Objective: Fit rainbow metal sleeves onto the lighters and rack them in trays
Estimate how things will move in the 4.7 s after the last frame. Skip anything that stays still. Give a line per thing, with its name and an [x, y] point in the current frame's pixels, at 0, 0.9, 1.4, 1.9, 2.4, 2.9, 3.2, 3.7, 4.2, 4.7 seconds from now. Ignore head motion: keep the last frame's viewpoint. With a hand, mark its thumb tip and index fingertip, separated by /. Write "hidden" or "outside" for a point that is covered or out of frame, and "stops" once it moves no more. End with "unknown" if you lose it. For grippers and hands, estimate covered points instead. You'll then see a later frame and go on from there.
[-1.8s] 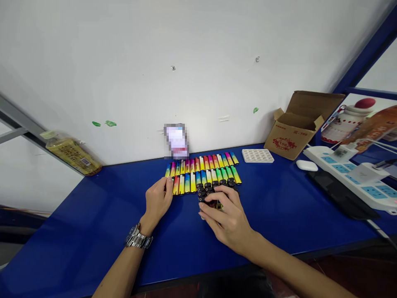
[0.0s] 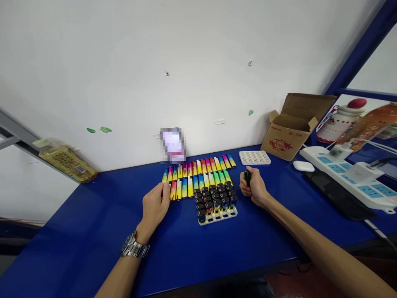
green-yellow sleeved lighter: [247, 177] [246, 177] [248, 171] [215, 218] [213, 216] [210, 213] stops
green-yellow sleeved lighter: [227, 176] [227, 176] [227, 176] [227, 176] [227, 176] [227, 176] [227, 176] [236, 170] [242, 175] [240, 175]
right hand: [244, 169]/[247, 183] [244, 165]/[243, 180] [242, 171]/[241, 168] [213, 222]/[211, 217] [211, 217]/[210, 215] [210, 215]/[207, 205] [231, 173]/[231, 178] [236, 175]/[236, 174] [240, 164]/[239, 177] [237, 168]/[239, 178]

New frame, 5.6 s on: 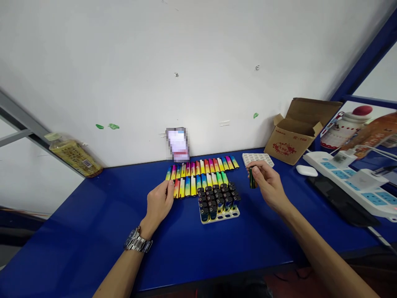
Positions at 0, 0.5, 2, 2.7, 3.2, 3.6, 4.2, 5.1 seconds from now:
green-yellow sleeved lighter: [252, 176] [226, 210] [221, 211] stops
green-yellow sleeved lighter: [225, 177] [225, 177] [234, 173] [241, 174] [245, 175] [244, 175] [248, 171] [232, 212]
right hand: [253, 168]/[248, 169] [228, 211]/[225, 205] [234, 177]/[235, 177] [242, 163]/[238, 176] [245, 165]/[247, 180] [244, 166]/[246, 181] [248, 162]/[243, 168] [235, 214]/[231, 210]

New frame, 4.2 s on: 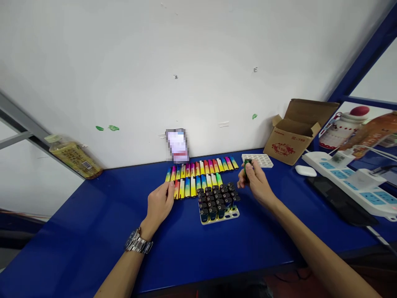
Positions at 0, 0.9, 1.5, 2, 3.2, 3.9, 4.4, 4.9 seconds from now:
green-yellow sleeved lighter: [247, 171] [231, 213] [229, 209] stops
green-yellow sleeved lighter: [219, 179] [219, 179] [219, 179] [219, 179] [240, 175] [244, 174] [243, 174] [248, 178]
right hand: [247, 163]/[242, 169] [234, 215]/[230, 211] [233, 213]/[235, 215] [221, 175]/[230, 181] [239, 164]/[239, 180] [242, 164]/[244, 180] [242, 164]/[244, 180] [248, 173]/[245, 174]

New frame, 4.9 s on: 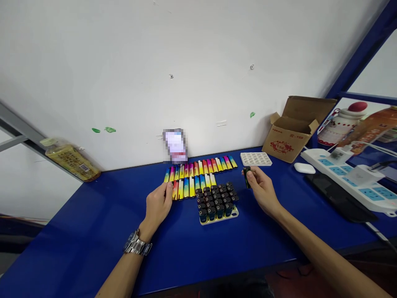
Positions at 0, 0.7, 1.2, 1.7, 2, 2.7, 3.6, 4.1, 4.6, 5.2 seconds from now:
white perforated tray packed with lighters: [218, 209] [218, 209] [218, 209] [221, 207] [226, 204] [256, 184] [254, 179] stops
white perforated plastic tray: [256, 159] [256, 159] [256, 159] [265, 181] [277, 217] [240, 235] [213, 213] [209, 210] stops
green-yellow sleeved lighter: [247, 177] [241, 206] [236, 207] hidden hidden hidden hidden hidden hidden hidden
white-yellow sleeved lighter: [213, 180] [213, 180] [213, 180] [213, 180] [213, 180] [213, 180] [213, 176] [213, 175] [218, 167] [226, 174]
left hand: [171, 184]/[172, 193] [171, 184]/[172, 192] [176, 185]/[177, 188] [227, 225]/[218, 181] [236, 215]/[229, 181] [269, 189]/[259, 165] [244, 163]/[240, 153] [157, 172]/[161, 173] [162, 177]/[166, 180] [163, 177]/[167, 180]
right hand: [247, 173]/[244, 173] [242, 207]/[238, 207] [248, 185]/[246, 186] [260, 189]/[259, 187] [279, 232]/[276, 231] [246, 260]/[240, 253] [218, 228]/[206, 223] [218, 180]/[217, 179] [215, 172]/[215, 177] [227, 163]/[226, 181]

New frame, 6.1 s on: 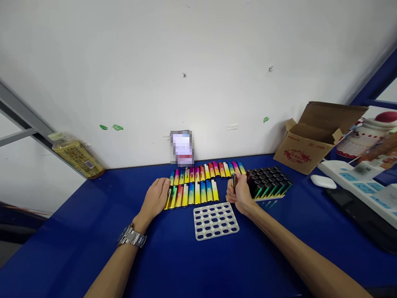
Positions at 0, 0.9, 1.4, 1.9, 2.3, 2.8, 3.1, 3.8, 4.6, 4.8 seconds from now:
white-yellow sleeved lighter: [234, 182] [198, 206] [195, 207] stops
white-yellow sleeved lighter: [215, 190] [215, 190] [215, 190] [217, 191] [225, 189] [229, 185] [233, 184] [234, 184] [207, 201] [206, 204]
right hand: [236, 172]/[235, 190] [199, 200]/[202, 206] [193, 208]/[201, 216] [214, 186]/[220, 198] [225, 191]/[225, 191] [228, 175]/[228, 187] [232, 175]/[233, 191] [232, 174]/[233, 189] [204, 202]/[203, 205] [202, 204]/[202, 210]

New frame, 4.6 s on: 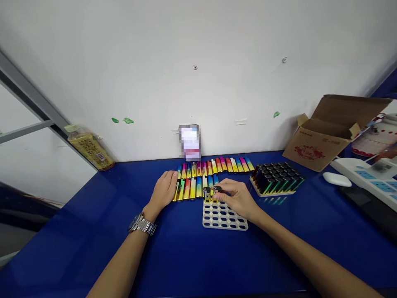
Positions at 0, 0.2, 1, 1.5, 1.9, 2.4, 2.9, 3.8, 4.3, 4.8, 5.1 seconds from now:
white perforated plastic tray: [224, 214] [226, 214] [227, 213] [227, 213] [227, 213] [227, 213] [227, 213] [227, 213] [215, 217] stops
white-yellow sleeved lighter: [216, 193] [215, 196] [215, 198] [215, 198] [215, 198] [215, 198] [215, 198] [215, 198] [207, 197] stops
blue-yellow sleeved lighter: [216, 180] [216, 180] [226, 181] [238, 174] [242, 178] [243, 178] [232, 179] [222, 194] [215, 198] stops
blue-yellow sleeved lighter: [210, 182] [210, 182] [210, 182] [210, 182] [210, 182] [210, 182] [210, 182] [210, 182] [210, 182] [221, 187] [225, 186]
right hand: [213, 194]/[212, 196] [211, 195]/[211, 202] [225, 183]/[229, 182] [236, 166]/[234, 178] [241, 169]/[243, 186] [242, 171]/[243, 186] [229, 172]/[226, 177] [220, 192]/[217, 192] [219, 194]/[214, 193] [218, 184]/[224, 192] [228, 190]/[228, 189]

